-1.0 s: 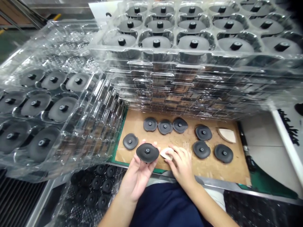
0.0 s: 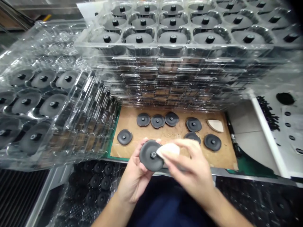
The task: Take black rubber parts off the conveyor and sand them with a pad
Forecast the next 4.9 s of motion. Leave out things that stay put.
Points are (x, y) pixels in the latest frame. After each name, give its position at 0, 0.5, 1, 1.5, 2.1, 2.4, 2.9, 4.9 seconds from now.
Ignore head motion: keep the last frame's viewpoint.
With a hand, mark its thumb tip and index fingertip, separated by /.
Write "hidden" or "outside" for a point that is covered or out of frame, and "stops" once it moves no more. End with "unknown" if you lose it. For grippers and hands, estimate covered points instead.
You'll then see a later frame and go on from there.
black rubber disc with center stud: (152, 156) (160, 169) (163, 163) (163, 162) (161, 158) (159, 155) (163, 150) (167, 168)
white triangular sanding pad: (169, 151) (175, 150) (185, 161) (183, 179) (178, 165) (173, 169) (194, 152) hidden
left hand: (144, 164)/(145, 140) (148, 175)/(153, 148) (161, 179)/(152, 146) (168, 178)/(148, 149) (168, 171)/(148, 144) (162, 164)/(147, 141) (158, 156)/(157, 137) (155, 173)/(163, 148)
right hand: (167, 159)/(158, 155) (179, 164)/(167, 162) (183, 174)/(173, 168) (182, 175)/(173, 166) (181, 166)/(168, 153) (177, 174)/(165, 165) (191, 151)/(185, 141) (173, 160)/(168, 152)

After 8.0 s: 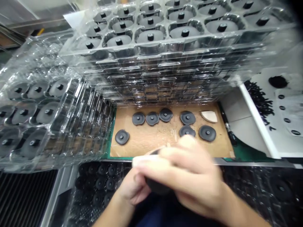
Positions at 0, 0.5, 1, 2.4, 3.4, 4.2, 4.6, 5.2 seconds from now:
black rubber disc with center stud: (159, 177) (160, 171) (152, 157) (151, 160) hidden (141, 149) (142, 154) (163, 166)
white triangular sanding pad: (143, 161) (158, 155) (148, 141) (153, 141) (133, 146) (162, 152) (164, 137) (161, 138)
left hand: (147, 170)/(165, 148) (157, 175)/(171, 156) (151, 165)/(150, 139) (142, 166)/(151, 142) unknown
right hand: (170, 160)/(154, 155) (166, 156)/(149, 161) (161, 147)/(147, 146) (168, 137)/(154, 140) (141, 149)/(128, 151) (156, 147)/(148, 147) (163, 139)/(159, 132) (176, 174)/(168, 158)

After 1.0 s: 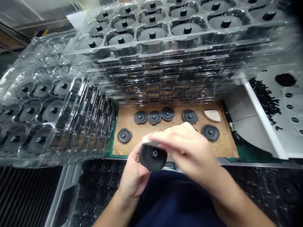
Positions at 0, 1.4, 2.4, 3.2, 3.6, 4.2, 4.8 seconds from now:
black rubber disc with center stud: (153, 156) (152, 158) hidden (143, 148) (144, 152) (165, 165) (107, 209)
white triangular sanding pad: (150, 139) (154, 140) (135, 145) (163, 151) (166, 136) (162, 137) (162, 137)
left hand: (152, 163)/(152, 138) (143, 164)/(153, 140) unknown
right hand: (162, 145)/(148, 144) (169, 136)/(155, 139) (142, 147)/(129, 149) (158, 146)/(150, 145) (165, 138)/(161, 131) (177, 173)/(169, 157) (143, 217)/(134, 214)

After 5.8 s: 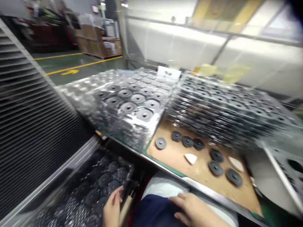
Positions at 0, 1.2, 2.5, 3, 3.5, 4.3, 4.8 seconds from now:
white triangular sanding pad: (191, 158) (191, 158) (188, 151) (212, 160) (198, 149) (196, 154) (196, 141)
black rubber disc with center stud: hidden outside (190, 148) (206, 150) (210, 157) (198, 146) (198, 148)
left hand: (119, 188)/(122, 187) (190, 156)/(196, 151) (190, 147)/(187, 145) (209, 149)/(202, 146) (215, 153)/(209, 151) (198, 143)/(193, 142) (204, 149)/(198, 144)
right hand: (179, 211)/(169, 202) outside/(280, 121) (198, 145)/(192, 139) (218, 154)/(209, 148) (216, 144)/(205, 141) (200, 150)/(195, 148) (210, 142)/(202, 139)

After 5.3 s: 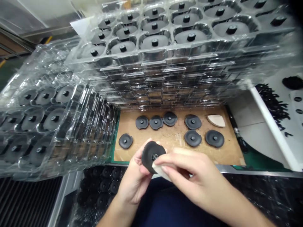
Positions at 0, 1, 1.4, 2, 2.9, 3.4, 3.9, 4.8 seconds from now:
white triangular sanding pad: (161, 170) (163, 157) (148, 172) (159, 162) (146, 167) (169, 170) (167, 160) (165, 146)
black rubber disc with center stud: (154, 157) (142, 147) (144, 154) (149, 155) (148, 153) (155, 165) (159, 185) (154, 165)
left hand: (151, 167)/(150, 141) (137, 148)/(133, 131) (144, 155)/(143, 137) (147, 153)/(143, 134) (145, 158)/(148, 144) (151, 170)/(153, 144) (158, 180)/(170, 158) (146, 168)/(156, 157)
right hand: (162, 167)/(152, 169) (166, 150)/(162, 151) (146, 165)/(135, 166) (169, 165)/(156, 165) (152, 165)/(141, 165) (170, 166)/(160, 167) (162, 164)/(147, 167) (171, 151)/(162, 145)

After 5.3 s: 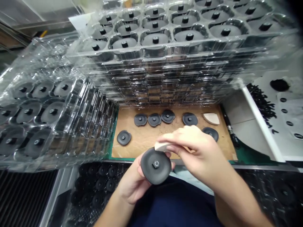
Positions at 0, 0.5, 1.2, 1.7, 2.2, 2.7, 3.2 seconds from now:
white triangular sanding pad: (162, 146) (136, 153) (138, 157) (162, 154) (158, 143) (156, 138) (152, 138)
black rubber disc with center stud: (156, 166) (153, 165) (144, 148) (149, 154) (157, 168) (140, 156) (156, 164)
left hand: (161, 166)/(165, 151) (155, 162)/(156, 140) (145, 151)/(145, 134) (150, 168)/(148, 138) (162, 166)/(164, 150) (126, 152)/(147, 142) (161, 182)/(139, 139)
right hand: (164, 147)/(148, 148) (160, 146)/(142, 148) (143, 156)/(132, 151) (168, 157)/(156, 152) (160, 147)/(145, 153) (163, 144)/(157, 138) (167, 166)/(160, 157)

